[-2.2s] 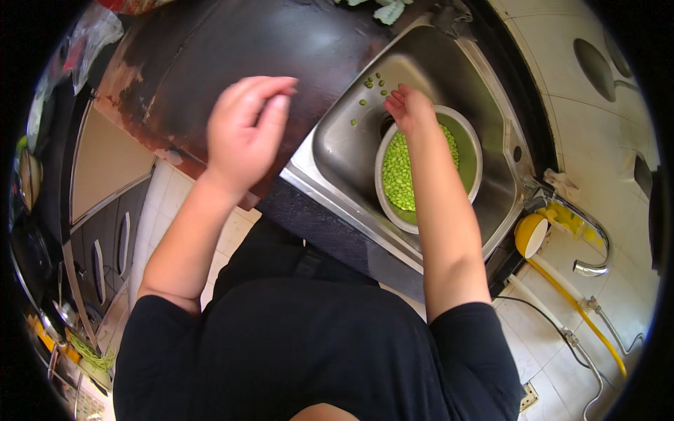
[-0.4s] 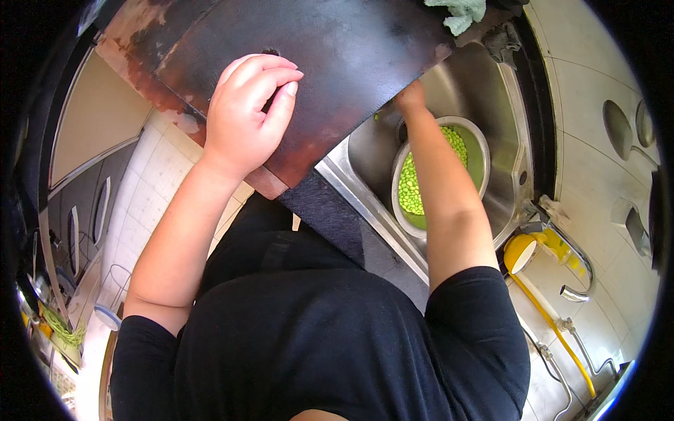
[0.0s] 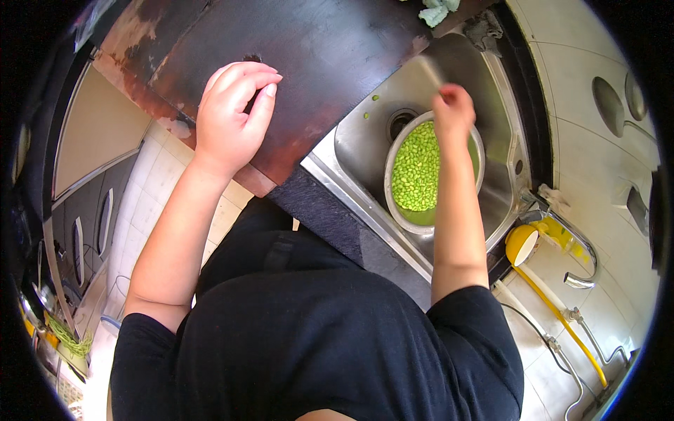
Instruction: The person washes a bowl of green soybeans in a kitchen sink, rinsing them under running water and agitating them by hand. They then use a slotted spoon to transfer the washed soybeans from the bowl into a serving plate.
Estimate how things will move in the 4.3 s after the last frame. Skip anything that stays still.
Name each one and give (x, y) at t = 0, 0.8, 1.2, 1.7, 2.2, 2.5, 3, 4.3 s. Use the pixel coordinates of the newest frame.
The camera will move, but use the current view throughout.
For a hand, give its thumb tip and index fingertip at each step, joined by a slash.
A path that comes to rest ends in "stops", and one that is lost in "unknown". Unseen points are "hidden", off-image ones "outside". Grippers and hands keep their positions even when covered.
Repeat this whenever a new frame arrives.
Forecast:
stainless steel bowl: (433, 172) (433, 172) (433, 172) (422, 165) (422, 159) (442, 179) (374, 219) (368, 223)
green soybeans: (419, 166) (419, 166) (419, 166) (421, 164) (430, 166) (458, 188) (394, 225) (384, 224)
left hand: (269, 85)/(274, 80) (271, 84)/(274, 81) (269, 82)/(274, 79) (382, 141)/(378, 117) (390, 135)/(377, 133) (403, 150)/(396, 143) (278, 245)/(276, 220) (284, 253)/(291, 207)
right hand: (436, 97)/(441, 92) (368, 112)/(371, 110) (365, 110)/(365, 107) (465, 201)/(474, 200) (466, 177)/(463, 180) (490, 193)/(484, 187) (450, 199)/(442, 184) unknown

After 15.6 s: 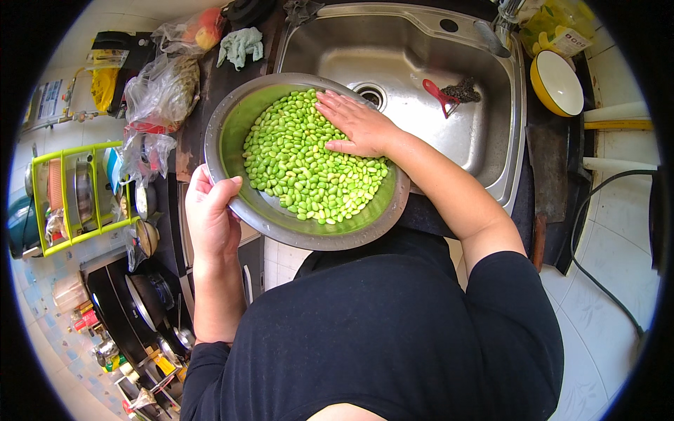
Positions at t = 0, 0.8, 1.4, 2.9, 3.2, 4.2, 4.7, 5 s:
stainless steel bowl: (306, 162) (308, 161) (307, 162) (367, 112) (384, 98) (390, 102) stops
green soybeans: (310, 159) (311, 158) (312, 158) (374, 115) (397, 98) (390, 106) stops
left hand: (235, 177)/(226, 167) (236, 176)/(227, 164) (235, 185)/(227, 172) (233, 175)/(245, 177) (243, 206)/(252, 207) (271, 209)/(277, 210) (257, 222)/(264, 222) (254, 219)/(262, 219)

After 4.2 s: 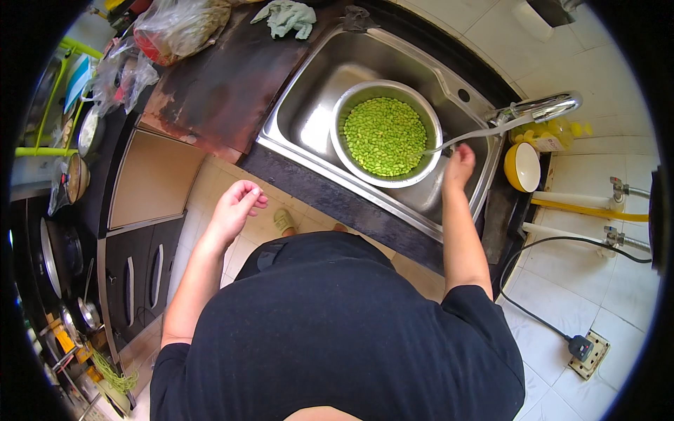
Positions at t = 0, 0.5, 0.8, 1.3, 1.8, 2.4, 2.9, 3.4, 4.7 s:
left hand: (257, 189)/(260, 193) (235, 198)/(240, 201) (231, 194)/(237, 197) (229, 174)/(236, 177) (179, 207)/(187, 207) (180, 199)/(187, 196) (251, 176)/(260, 171) (324, 168)/(328, 162) (382, 140)/(385, 125)
right hand: (456, 147)/(461, 144) (419, 141)/(420, 149) (419, 140)/(419, 144) (430, 146)/(424, 147) (392, 128)/(399, 126) (403, 162)/(412, 156) (448, 220)/(452, 211) (458, 206)/(457, 196) (384, 145)/(400, 138)

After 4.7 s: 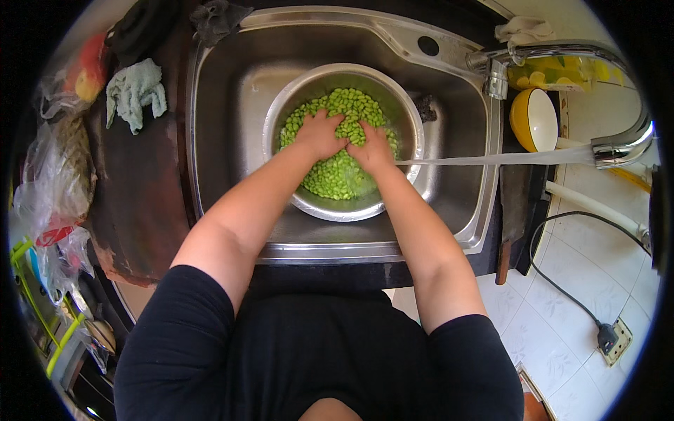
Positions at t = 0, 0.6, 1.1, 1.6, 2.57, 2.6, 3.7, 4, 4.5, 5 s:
left hand: (344, 139)/(339, 115) (341, 124)/(340, 111) (332, 135)/(320, 121) (335, 128)/(335, 122) (329, 130)/(335, 136) (329, 130)/(336, 136) (326, 134)/(338, 138) (325, 131)/(333, 127) (326, 123)/(318, 108) (333, 131)/(335, 134)
right hand: (349, 144)/(364, 121) (350, 129)/(356, 118) (356, 139)/(364, 132) (338, 141)/(345, 128) (328, 150)/(337, 137) (327, 152)/(335, 134) (326, 147)/(333, 135) (334, 142)/(334, 127) (359, 131)/(370, 109) (334, 145)/(340, 136)

